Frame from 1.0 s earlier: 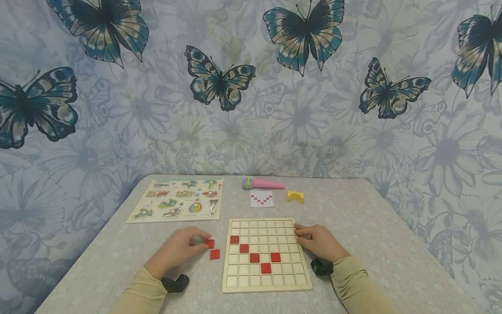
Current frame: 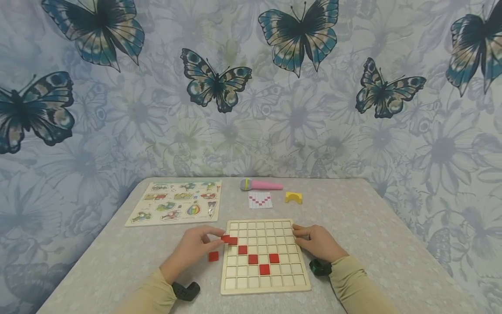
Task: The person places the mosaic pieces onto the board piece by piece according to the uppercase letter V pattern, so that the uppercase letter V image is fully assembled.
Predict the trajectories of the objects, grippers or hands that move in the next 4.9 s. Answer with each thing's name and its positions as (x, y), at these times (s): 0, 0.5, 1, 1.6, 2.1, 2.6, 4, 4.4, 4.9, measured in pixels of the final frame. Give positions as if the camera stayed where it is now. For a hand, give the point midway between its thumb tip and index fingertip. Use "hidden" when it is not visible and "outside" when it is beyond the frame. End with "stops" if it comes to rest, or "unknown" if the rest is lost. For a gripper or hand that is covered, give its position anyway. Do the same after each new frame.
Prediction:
red square mosaic tile: (226, 239) (261, 237) (279, 244) (284, 248) stops
left hand: (220, 239) (254, 238) (272, 245) (278, 249) (278, 250) (233, 237) (206, 256) stops

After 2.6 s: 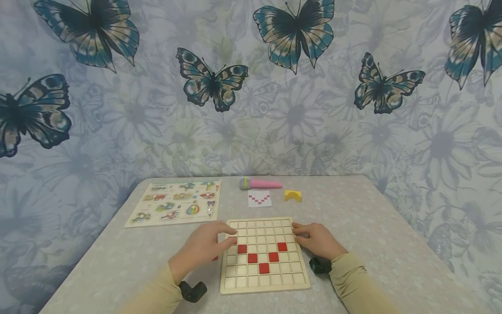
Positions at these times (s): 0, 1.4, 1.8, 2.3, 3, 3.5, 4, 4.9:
red square mosaic tile: (214, 257) (214, 257) (212, 255) (213, 255) (214, 251) (226, 248) (265, 239) hidden
left hand: (231, 237) (205, 256) (205, 255) (206, 255) (207, 252) (219, 248) (257, 240) unknown

